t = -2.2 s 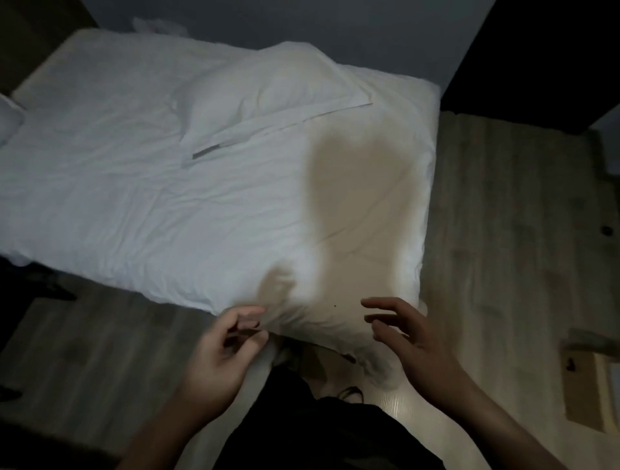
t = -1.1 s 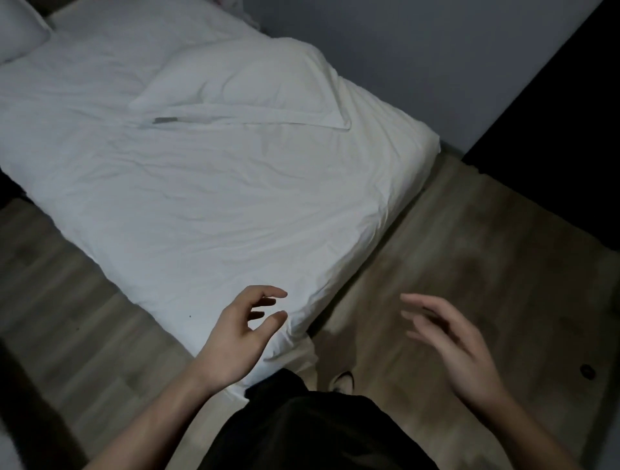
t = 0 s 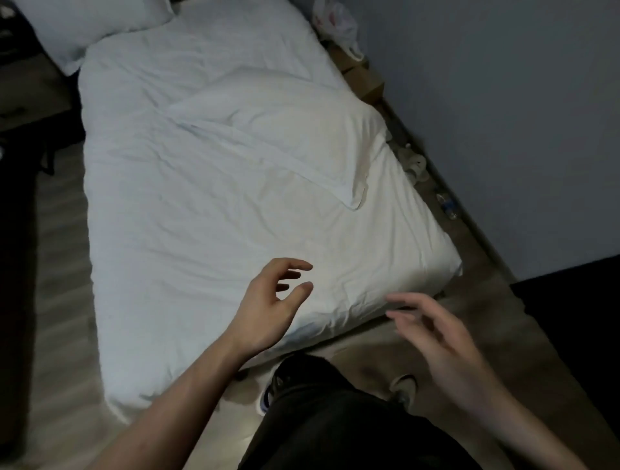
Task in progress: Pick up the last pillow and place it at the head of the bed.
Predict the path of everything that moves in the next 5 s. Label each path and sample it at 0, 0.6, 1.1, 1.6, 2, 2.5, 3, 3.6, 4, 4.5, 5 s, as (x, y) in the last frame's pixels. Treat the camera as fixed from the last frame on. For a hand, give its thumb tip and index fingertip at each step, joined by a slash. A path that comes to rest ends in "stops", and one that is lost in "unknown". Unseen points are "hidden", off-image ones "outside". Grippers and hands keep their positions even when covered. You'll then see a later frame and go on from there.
white pillow with yellow lettering: (291, 124) (291, 124) (291, 124) (291, 124) (291, 124) (291, 124) (291, 124) (291, 124) (291, 124) (288, 123) (293, 72)
left hand: (310, 285)/(315, 271) (368, 216)/(367, 203) (425, 180)/(418, 171) (491, 177)/(480, 169) (460, 137)/(452, 130) (429, 79)/(420, 75) (392, 73)/(385, 69) (348, 91)/(346, 94) (329, 112)/(323, 128) (325, 111)/(307, 139) (327, 55)/(317, 67)
right hand: (398, 321)/(387, 305) (456, 200)/(444, 188) (479, 124)/(467, 121) (507, 101)/(498, 99) (493, 92)/(483, 91) (428, 25)/(420, 25) (413, 33)/(405, 31) (365, 25)/(358, 30) (343, 66)/(339, 70) (307, 88)/(317, 102) (286, 24)/(284, 25)

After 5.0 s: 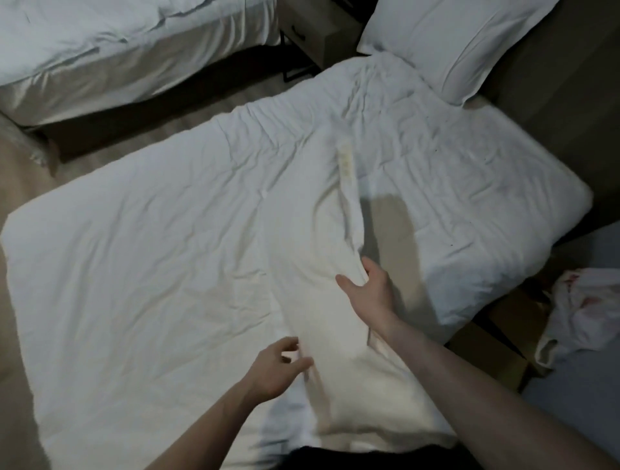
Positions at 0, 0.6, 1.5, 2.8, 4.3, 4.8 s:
white pillow with yellow lettering: (320, 296) (408, 287) (497, 236) (530, 197) (588, 134) (602, 137)
left hand: (314, 357)/(308, 339) (370, 221)/(377, 180) (477, 177)/(479, 183) (554, 107)/(559, 108) outside/(617, 52) outside
right hand: (342, 276)/(346, 272) (440, 232)/(437, 243) (584, 190)/(581, 200) outside outside outside

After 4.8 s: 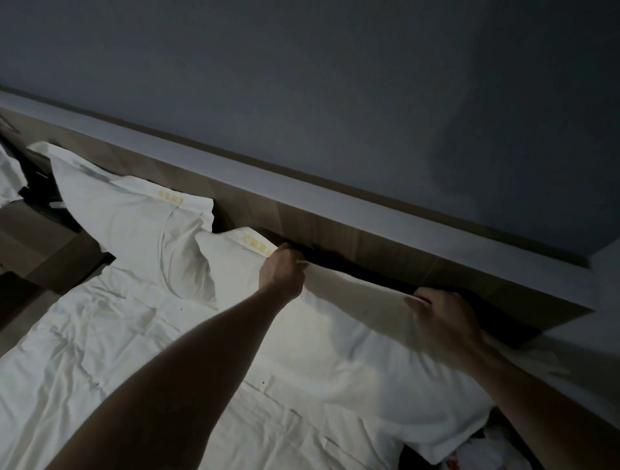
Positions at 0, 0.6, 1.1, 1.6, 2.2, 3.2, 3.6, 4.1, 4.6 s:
left hand: (302, 260)/(305, 258) (311, 247)/(311, 248) (312, 249)/(312, 250) (310, 258)/(303, 246) (326, 322)/(316, 292) (309, 316)/(300, 278) (271, 258)/(279, 231) (289, 261)/(293, 247) (291, 274)/(286, 249)
right hand: (410, 295)/(416, 312) (424, 292)/(420, 292) (481, 318)/(483, 332) (473, 311)/(476, 308) (510, 361)/(511, 362) (420, 316)/(420, 295) (439, 299)/(432, 300) (440, 296)/(435, 291) (425, 324)/(431, 296)

